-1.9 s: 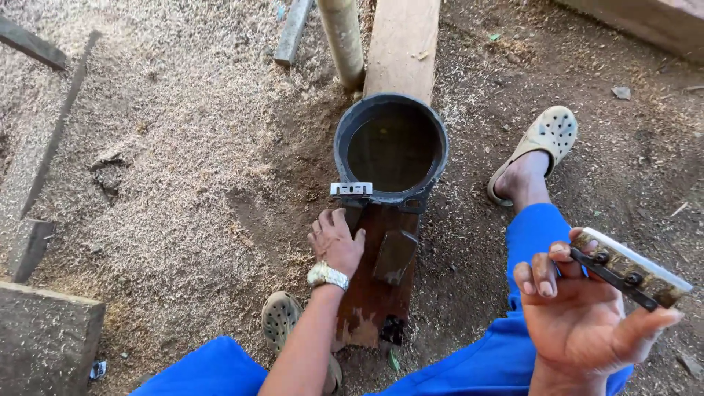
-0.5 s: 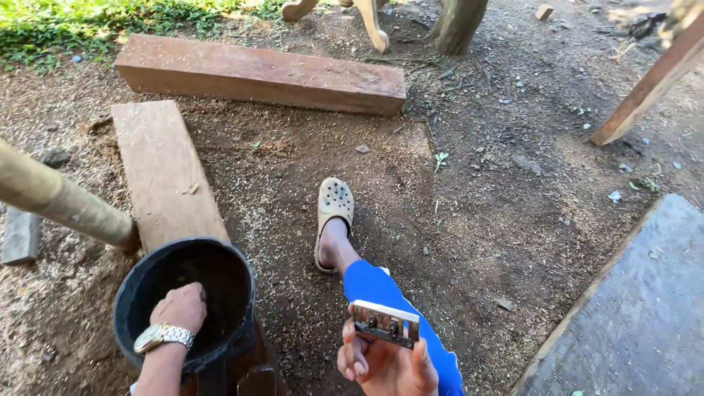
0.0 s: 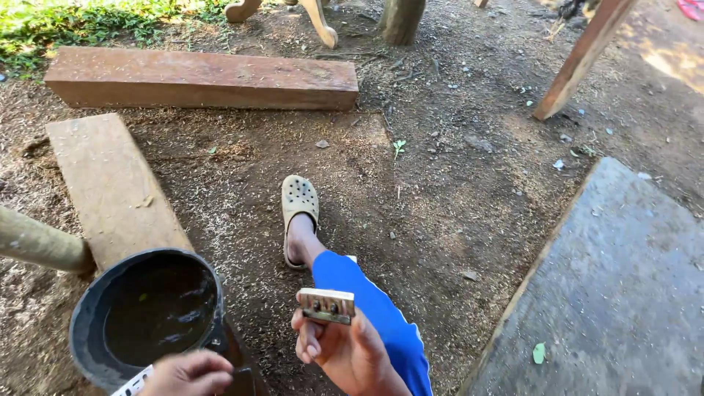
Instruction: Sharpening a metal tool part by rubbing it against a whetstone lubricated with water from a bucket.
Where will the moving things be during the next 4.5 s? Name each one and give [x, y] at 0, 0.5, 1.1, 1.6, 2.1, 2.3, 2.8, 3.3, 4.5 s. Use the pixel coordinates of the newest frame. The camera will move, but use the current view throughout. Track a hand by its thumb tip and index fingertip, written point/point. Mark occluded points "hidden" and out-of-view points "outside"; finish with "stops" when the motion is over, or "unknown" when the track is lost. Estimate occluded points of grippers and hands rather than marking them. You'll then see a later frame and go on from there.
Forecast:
metal planer blade in slotted holder: [327, 306] [309, 309] [151, 334] [178, 341] [186, 331] [190, 327] [199, 315] [259, 347] [292, 352]
left hand: [228, 377]/[228, 369] outside/[252, 391] outside outside outside/[248, 394] outside/[249, 395] outside/[249, 387] outside [175, 331]/[178, 332]
right hand: [364, 316]/[302, 295] [338, 318]/[295, 301] [139, 365]/[174, 319] [177, 353]/[195, 311] [182, 346]/[195, 309] [179, 346]/[193, 307] [205, 311]/[206, 326] [280, 341]/[264, 357] [312, 350]/[282, 351]

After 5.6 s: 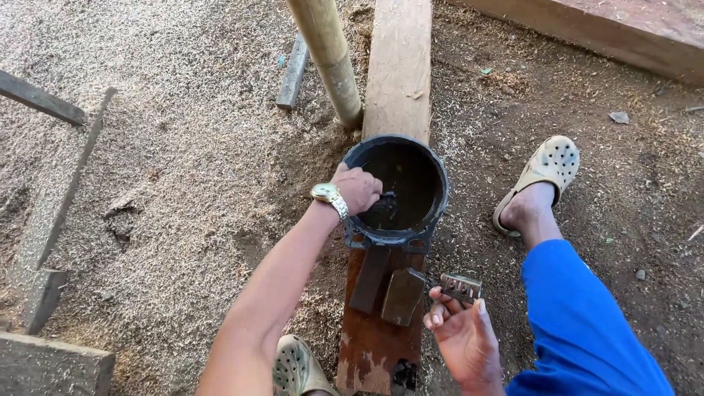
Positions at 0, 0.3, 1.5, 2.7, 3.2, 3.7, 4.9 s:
metal planer blade in slotted holder: [460, 288] [469, 283] [388, 303] [381, 297] [387, 292] [389, 287] [384, 290]
metal planer blade in slotted holder: hidden [372, 214] [338, 334] [341, 345] [339, 342] [341, 340] [323, 281]
left hand: [374, 199]/[374, 201] [365, 209]/[365, 205] [332, 336]/[332, 327] [337, 347]/[335, 344] [338, 347]/[334, 345] [339, 345]/[334, 343] [317, 282]/[318, 276]
right hand: [484, 300]/[447, 279] [493, 295]/[455, 279] [376, 319]/[408, 289] [366, 314]/[400, 290] [372, 308]/[407, 292] [372, 301]/[408, 288] [372, 300]/[408, 287]

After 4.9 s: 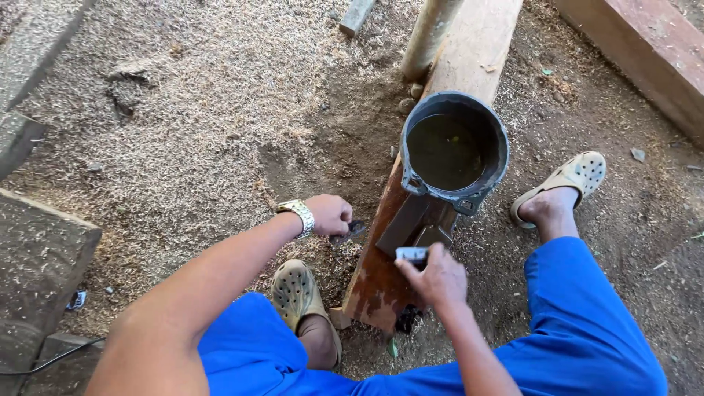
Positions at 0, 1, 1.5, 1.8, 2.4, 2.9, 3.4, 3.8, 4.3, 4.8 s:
metal planer blade in slotted holder: [412, 254] [415, 265] [426, 255] [409, 268] [423, 260] [432, 252] [438, 251] [438, 254] [439, 252] [426, 260]
metal planer blade in slotted holder: [349, 231] [408, 185] [409, 181] [412, 183] [412, 183] [412, 183] [412, 183] [415, 183] [427, 179] [428, 181]
left hand: [345, 230]/[344, 225] [403, 183]/[399, 181] [403, 178]/[396, 171] [396, 175]/[388, 170] [338, 193]/[338, 189] [345, 199]/[343, 192] [398, 186]/[385, 188] [407, 194]/[395, 196] [415, 191]/[407, 189] [414, 189]/[405, 189]
right hand: [401, 261]/[435, 257] [399, 274]/[431, 269] [410, 266]/[444, 261] [399, 272]/[433, 267] [407, 271]/[440, 269] [415, 263]/[446, 263] [421, 255]/[455, 256] [420, 261]/[453, 261] [424, 256]/[460, 255] [414, 263]/[446, 263]

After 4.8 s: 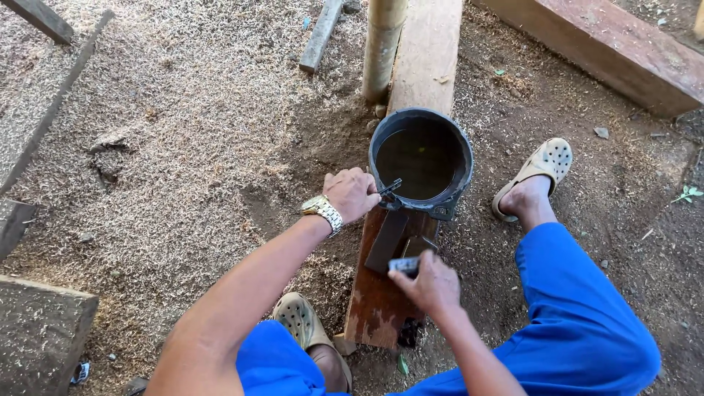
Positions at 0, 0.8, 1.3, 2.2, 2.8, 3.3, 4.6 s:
metal planer blade in slotted holder: [405, 265] [421, 249] [414, 253] [416, 254] [393, 278] [401, 266] [397, 272]
left hand: [377, 199]/[370, 200] [375, 200]/[368, 200] [372, 197]/[365, 200] [372, 197]/[363, 200] [372, 202]/[361, 206] [377, 205]/[364, 204] [325, 202]/[309, 197]
right hand: [394, 270]/[426, 265] [407, 255]/[441, 249] [401, 257]/[436, 253] [404, 259]/[436, 255] [380, 287]/[414, 275] [386, 276]/[419, 270] [382, 280]/[415, 270]

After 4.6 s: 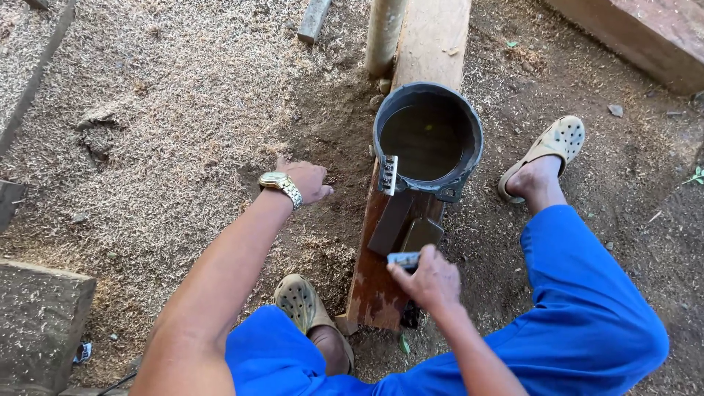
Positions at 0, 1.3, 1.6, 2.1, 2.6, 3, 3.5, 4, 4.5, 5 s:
metal planer blade in slotted holder: [404, 261] [403, 269] [418, 250] [403, 264] [399, 272] [398, 270] [398, 270] [410, 259] [424, 244] [439, 237]
left hand: [332, 188]/[315, 182] [336, 195]/[317, 193] [336, 199]/[316, 195] [338, 200]/[317, 195] [337, 200]/[322, 194] [338, 201]/[322, 195] stops
right hand: [388, 269]/[421, 259] [389, 275]/[422, 265] [407, 251]/[441, 250] [395, 265]/[430, 262] [389, 278]/[421, 268] [390, 271]/[424, 263] [383, 275]/[416, 267] [395, 268]/[428, 261] [406, 252]/[442, 249] [422, 243]/[455, 242]

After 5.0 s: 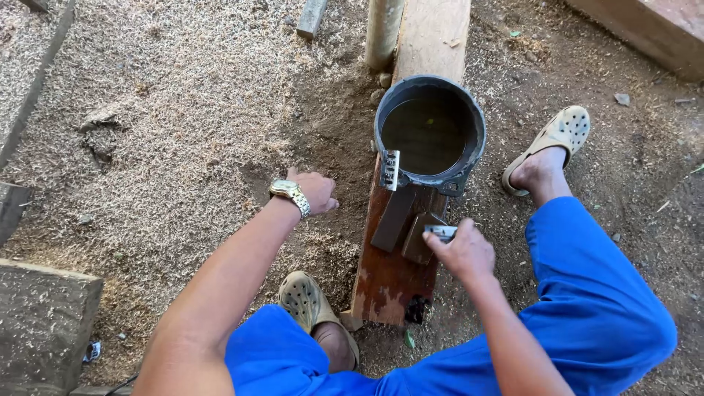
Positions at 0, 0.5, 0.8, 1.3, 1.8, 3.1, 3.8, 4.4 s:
metal planer blade in slotted holder: [441, 232] [458, 228] [412, 256] [452, 231] [459, 232] [400, 267] [437, 238] [456, 279]
left hand: [338, 203]/[324, 193] [340, 203]/[325, 198] [340, 205]/[324, 199] [334, 204]/[321, 196] [335, 204]/[321, 199] [337, 204]/[321, 198] [338, 208]/[323, 200] [364, 246]/[363, 242]
right hand: [424, 238]/[457, 237] [445, 231]/[482, 231] [402, 263]/[433, 258] [439, 236]/[471, 237] [441, 236]/[475, 234] [394, 271]/[425, 261] [424, 247]/[456, 240] [486, 276]/[439, 283]

